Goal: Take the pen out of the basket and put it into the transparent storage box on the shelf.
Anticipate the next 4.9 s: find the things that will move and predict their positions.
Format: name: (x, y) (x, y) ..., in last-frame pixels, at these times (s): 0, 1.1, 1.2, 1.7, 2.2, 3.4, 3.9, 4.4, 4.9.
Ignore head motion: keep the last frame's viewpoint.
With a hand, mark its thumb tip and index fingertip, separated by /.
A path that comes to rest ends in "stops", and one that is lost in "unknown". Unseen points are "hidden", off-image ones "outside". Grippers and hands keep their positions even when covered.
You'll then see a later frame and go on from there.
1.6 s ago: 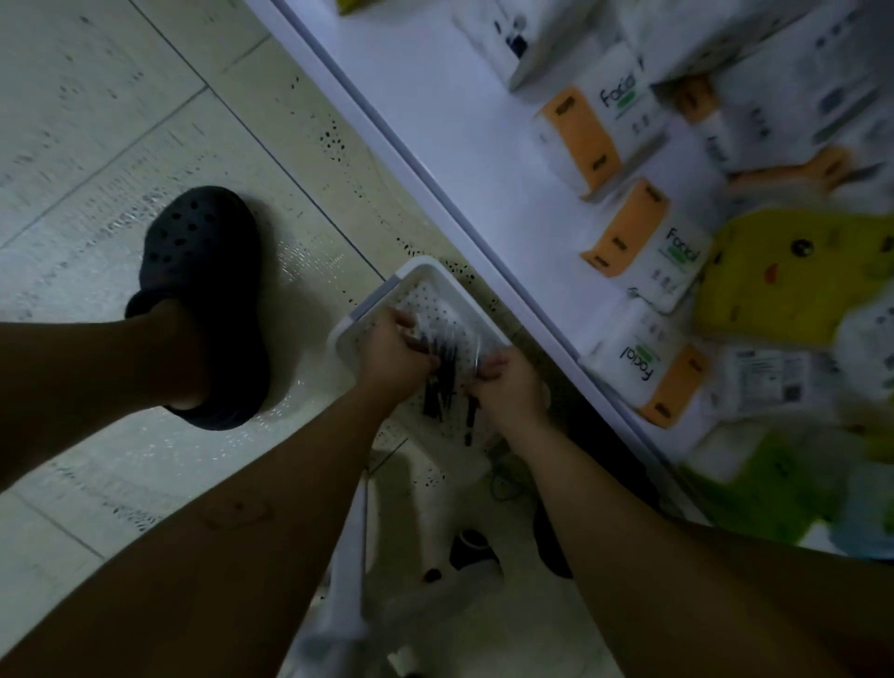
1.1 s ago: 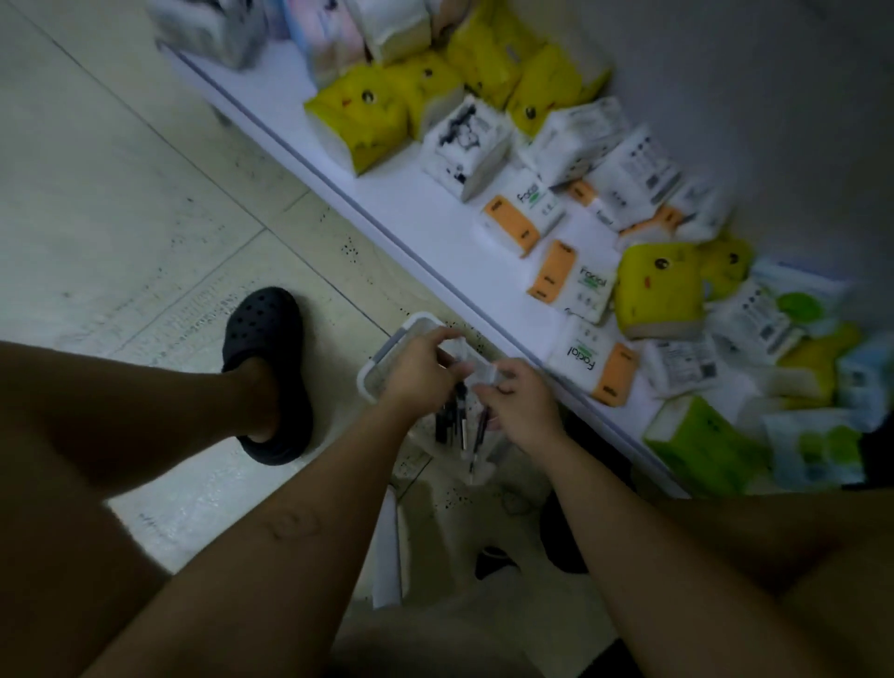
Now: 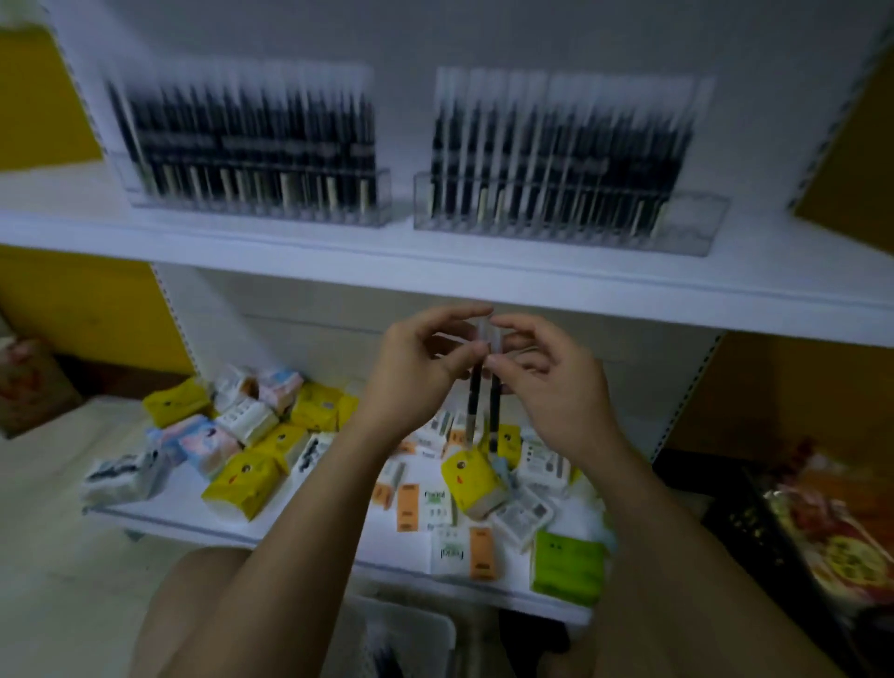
black pen with clear cap: (475, 383) (761, 82) (755, 87) (723, 102) (696, 155) hidden hidden hidden hidden
black pen with clear cap: (494, 393) (806, 84) (790, 90) (744, 108) (718, 154) hidden (705, 164) stops
left hand: (484, 348)/(491, 311) (809, 5)/outside (793, 20)/outside (761, 33)/outside (730, 82)/(727, 85) (648, 49)/outside (400, 347)/(381, 263) (370, 541)/(350, 480) (370, 636)/(353, 596)
right hand: (485, 354)/(490, 322) (826, 22)/outside (810, 31)/outside (758, 52)/(776, 14) (726, 105)/(743, 59) (638, 69)/outside (399, 318)/(397, 242) (378, 542)/(378, 484) (398, 647)/(401, 604)

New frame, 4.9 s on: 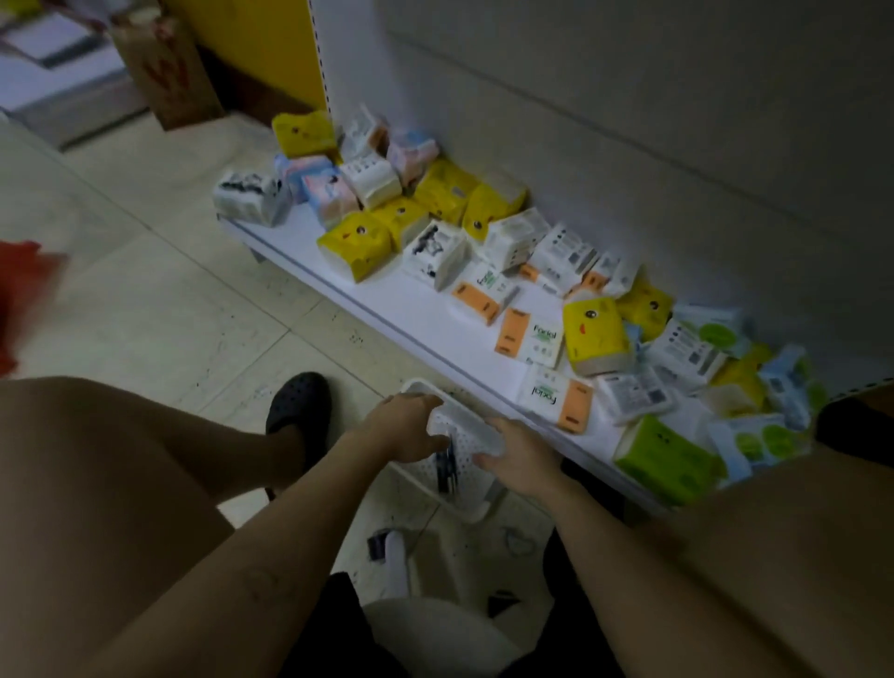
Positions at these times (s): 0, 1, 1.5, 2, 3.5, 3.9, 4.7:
black pen with clear cap: hidden hidden hidden (433, 460) (502, 349) (628, 267) hidden
black pen with clear cap: hidden hidden hidden (466, 474) (529, 343) (686, 265) hidden
left hand: (451, 438)/(442, 394) (447, 464)/(449, 460) (456, 461)/(455, 467) (434, 448)/(436, 450) (518, 285)/(520, 253) (684, 179)/(742, 101) unknown
right hand: (471, 455)/(483, 420) (448, 460)/(439, 452) (441, 445)/(433, 454) (456, 454)/(454, 448) (526, 291)/(533, 250) (685, 190)/(744, 101) unknown

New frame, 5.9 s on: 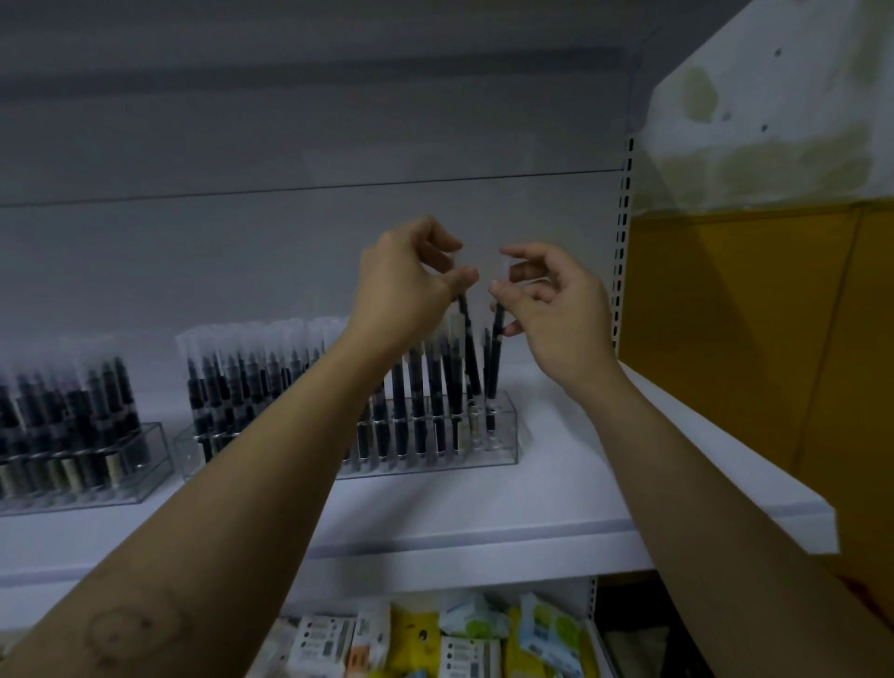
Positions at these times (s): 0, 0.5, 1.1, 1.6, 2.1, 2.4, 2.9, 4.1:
black pen with clear cap: (468, 341) (472, 376) hidden hidden hidden hidden hidden hidden
black pen with clear cap: (497, 337) (490, 379) (490, 380) (490, 380) hidden hidden hidden hidden
left hand: (478, 265)/(459, 249) (491, 288)/(470, 313) (435, 286)/(455, 276) (429, 313)/(467, 272) (410, 323)/(456, 276) (413, 324)/(439, 267) (206, 488)/(211, 376) outside
right hand: (494, 281)/(502, 249) (482, 334)/(485, 303) (486, 331)/(485, 280) (487, 349)/(450, 300) (498, 363)/(445, 283) (481, 347)/(453, 260) (232, 500)/(236, 365) outside

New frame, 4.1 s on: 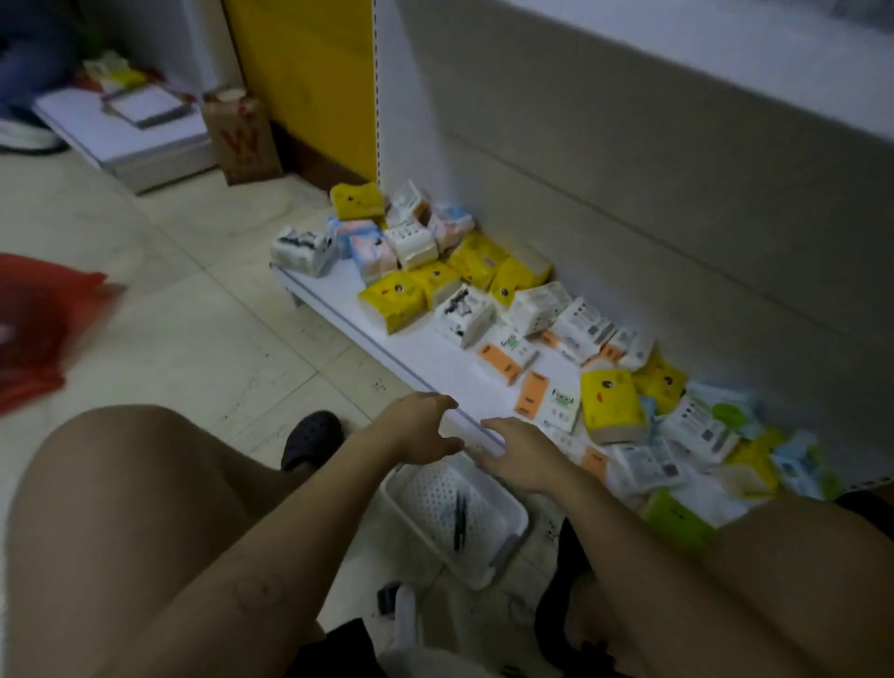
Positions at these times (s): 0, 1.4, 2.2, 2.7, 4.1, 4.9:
black pen with clear cap: (457, 521) (454, 524) (438, 503) (447, 480) hidden hidden
black pen with clear cap: (464, 520) (458, 515) (457, 501) (491, 446) hidden hidden
left hand: (465, 440)/(456, 395) (453, 508)/(457, 513) (447, 492)/(437, 468) (458, 436)/(457, 423) unknown
right hand: (473, 457)/(481, 417) (460, 507)/(454, 509) (453, 480)/(452, 490) (479, 437)/(481, 459) unknown

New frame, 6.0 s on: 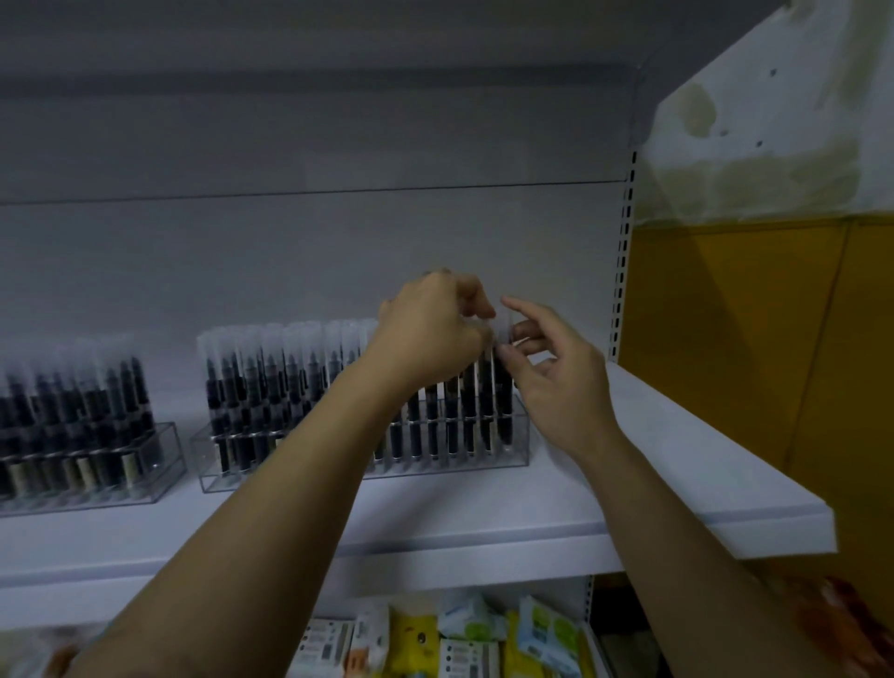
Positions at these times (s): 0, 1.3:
left hand: (491, 324)/(495, 315) (463, 362)/(466, 292)
right hand: (500, 347)/(505, 298) (465, 342)/(473, 291)

